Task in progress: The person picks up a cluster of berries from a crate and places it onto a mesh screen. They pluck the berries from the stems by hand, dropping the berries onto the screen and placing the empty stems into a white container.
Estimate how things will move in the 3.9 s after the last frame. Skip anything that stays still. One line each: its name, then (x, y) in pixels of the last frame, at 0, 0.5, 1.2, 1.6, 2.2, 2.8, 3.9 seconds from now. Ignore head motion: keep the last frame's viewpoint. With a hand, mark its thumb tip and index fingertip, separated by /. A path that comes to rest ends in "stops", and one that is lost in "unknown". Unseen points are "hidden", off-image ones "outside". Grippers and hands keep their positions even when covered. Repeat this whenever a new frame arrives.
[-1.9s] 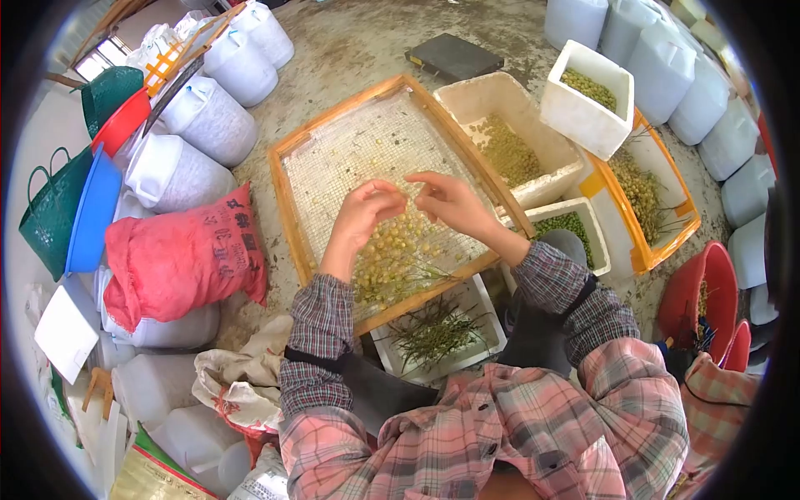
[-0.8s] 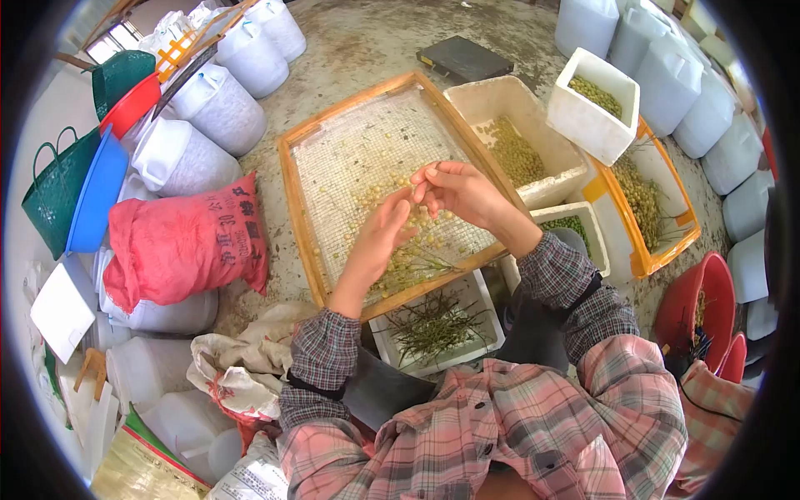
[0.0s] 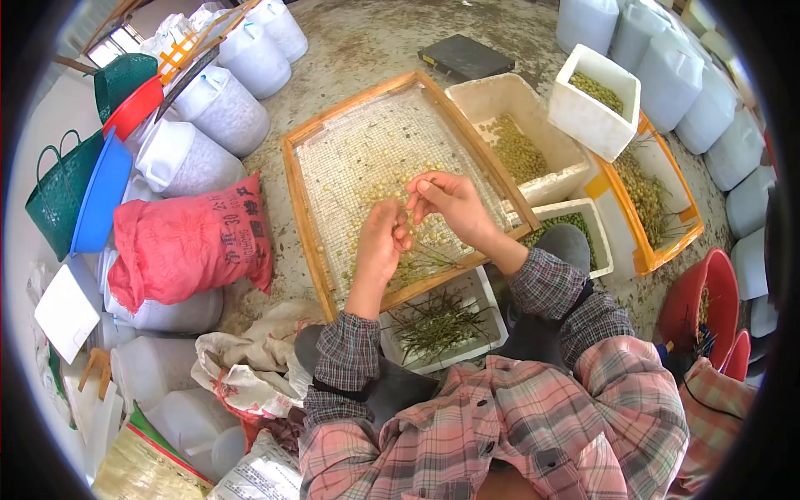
berry cluster on green stems: (420, 257) (420, 257) (420, 257) (420, 257) (420, 257) (420, 257) (408, 247)
handful of yellow-green berries: (400, 230) (385, 220) (393, 231) (389, 224) (383, 207) (381, 206) hidden
left hand: (389, 200)/(398, 207) (368, 200)/(390, 204) (386, 215)/(395, 202) (389, 223)/(390, 203) (375, 210)/(380, 198) (391, 206)/(385, 190) (415, 216)/(411, 216)
right hand: (424, 183)/(411, 188) (421, 202)/(415, 202) (404, 230)/(397, 222) (408, 221)/(410, 222) (421, 205)/(420, 205) (396, 202)/(397, 207) (425, 211)/(424, 208)

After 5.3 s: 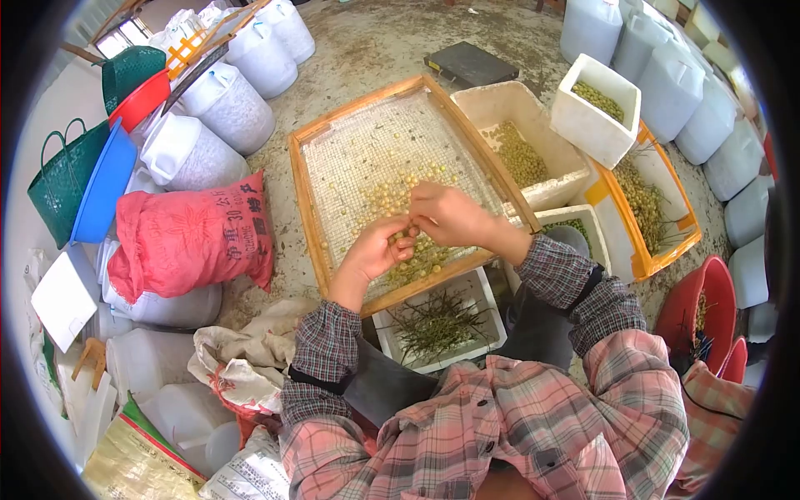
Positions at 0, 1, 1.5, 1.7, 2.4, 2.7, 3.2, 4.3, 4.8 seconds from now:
berry cluster on green stems: (424, 256) (424, 256) (424, 256) (424, 256) (424, 256) (424, 256) (424, 256) (427, 236) (420, 226)
handful of yellow-green berries: (399, 237) (381, 229) (387, 224) hidden hidden hidden hidden hidden hidden
left hand: (405, 214)/(414, 223) (367, 197)/(392, 204) (383, 206)/(396, 207) (387, 209)/(394, 208) (381, 221)/(383, 198) (389, 225)/(388, 204) (394, 204)/(398, 202) (424, 222)/(418, 203) (422, 210)/(417, 207)
right hand: (419, 219)/(424, 218) (391, 229)/(379, 225) (397, 204)/(401, 205) (397, 200)/(399, 199) (393, 213)/(379, 206) (397, 222)/(392, 219) (403, 203)/(405, 206) (451, 218)/(456, 216) (440, 199)/(445, 195)

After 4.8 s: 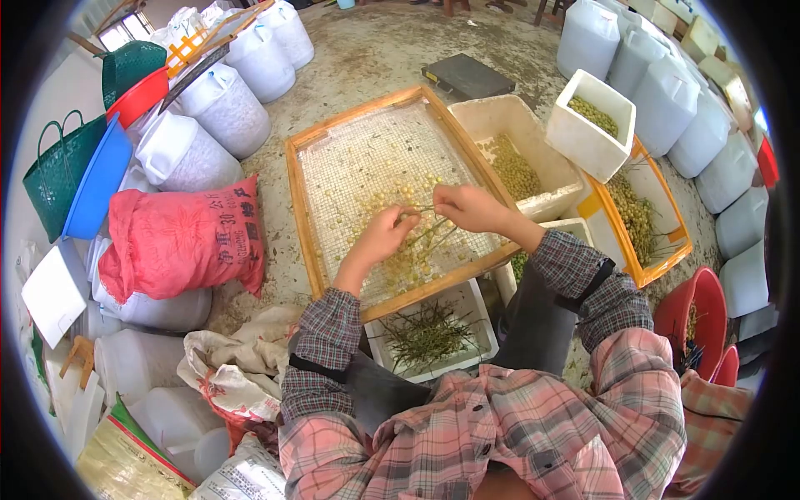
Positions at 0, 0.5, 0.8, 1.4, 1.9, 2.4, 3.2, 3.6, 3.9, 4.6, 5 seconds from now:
berry cluster on green stems: (418, 236) (420, 237) (421, 236) (423, 239) (420, 232) (402, 201) (400, 204) (403, 199) (400, 207) (410, 184) (394, 199)
left hand: (420, 221)/(415, 218) (414, 224)/(416, 232) (387, 229)/(387, 231) (397, 208)/(400, 209) (398, 226)/(400, 221) (413, 208)/(414, 211) (393, 216)/(407, 221) (410, 224)/(416, 222) (407, 229)/(413, 227) (396, 226)/(401, 225) (392, 225)/(402, 223)
right hand: (438, 210)/(443, 206) (444, 211)/(446, 207) (451, 212)/(454, 210) (450, 213)/(453, 210) (446, 216)/(454, 212) (438, 212)/(447, 225) (427, 228)/(442, 238) (431, 224)/(446, 232) (434, 228)/(449, 235) (427, 226)/(429, 225) (419, 228)/(434, 235)

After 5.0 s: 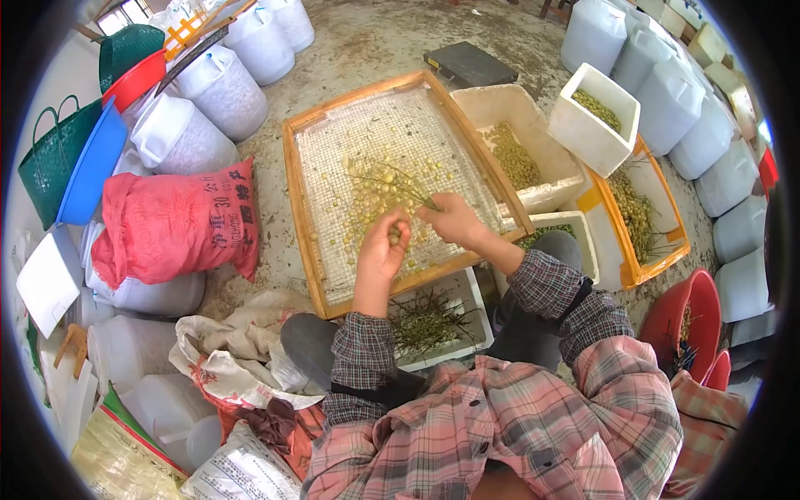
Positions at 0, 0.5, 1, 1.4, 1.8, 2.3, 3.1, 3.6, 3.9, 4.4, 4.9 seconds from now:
berry cluster on green stems: (392, 182) (393, 189) (381, 202) (393, 192) (390, 198) (394, 203) (431, 199) (428, 203) (434, 203) (445, 195) (438, 202)
left hand: (390, 210)/(400, 208) (392, 219)/(400, 207) (392, 212)/(403, 205) (400, 223)/(403, 216) (352, 182)/(374, 185) (369, 182)/(372, 208) (433, 212)/(426, 199) (414, 212)/(405, 210) (401, 212)/(398, 204) (450, 211)/(446, 199) (421, 214)/(412, 211)
right hand: (418, 214)/(433, 221) (416, 221)/(425, 225) (406, 235)/(410, 233) (410, 222)/(418, 225) (413, 215)/(423, 227) (429, 209)/(434, 230) (447, 200)/(459, 200) (451, 208)/(461, 205) (468, 207)/(477, 204) (457, 198)/(462, 194) (472, 205)/(473, 201)

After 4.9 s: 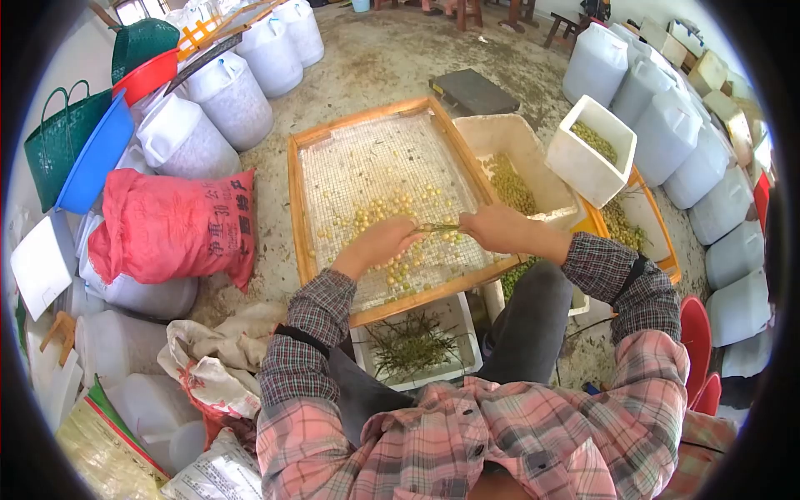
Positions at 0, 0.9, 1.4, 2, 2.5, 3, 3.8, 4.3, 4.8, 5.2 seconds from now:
berry cluster on green stems: (436, 227) (453, 226) (446, 227) (438, 233) (434, 324) (414, 340) stops
left hand: (419, 238)/(411, 235) (412, 221)/(417, 202) (439, 229)/(434, 222) (403, 242)/(393, 248) (364, 222)/(371, 228) (374, 222)/(382, 227) (387, 248)/(391, 231) (387, 259)/(386, 248) (394, 269)/(389, 264) (380, 239)/(386, 228)
right hand: (469, 232)/(470, 229) (491, 231)/(499, 228) (466, 233)/(473, 232) (480, 236)/(489, 237) (474, 319)/(480, 319) (404, 256)/(409, 251) (393, 243)/(391, 238) (401, 249)/(403, 251) (397, 263)/(399, 268) (419, 260)/(424, 260)

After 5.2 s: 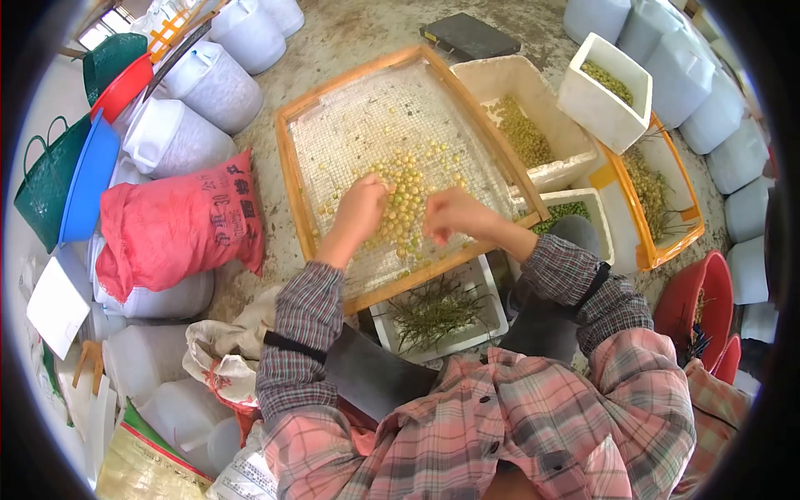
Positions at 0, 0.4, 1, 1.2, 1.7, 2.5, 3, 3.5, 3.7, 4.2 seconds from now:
left hand: (384, 209)/(389, 196) (389, 195)/(389, 196) (363, 183)/(358, 182) (347, 188)/(349, 189) (370, 209)/(369, 208) (364, 208)/(362, 210) (417, 256)/(422, 251) (378, 227)/(373, 222) (398, 218)/(395, 193) (378, 170)/(382, 165)
right hand: (429, 231)/(433, 230) (430, 225)/(425, 225) (400, 185)/(408, 183) (410, 183)/(420, 181) (423, 187)/(426, 184) (397, 195)/(393, 192) (429, 174)/(439, 172) (449, 194)/(451, 197) (443, 197)/(441, 205) (404, 148)/(399, 150)

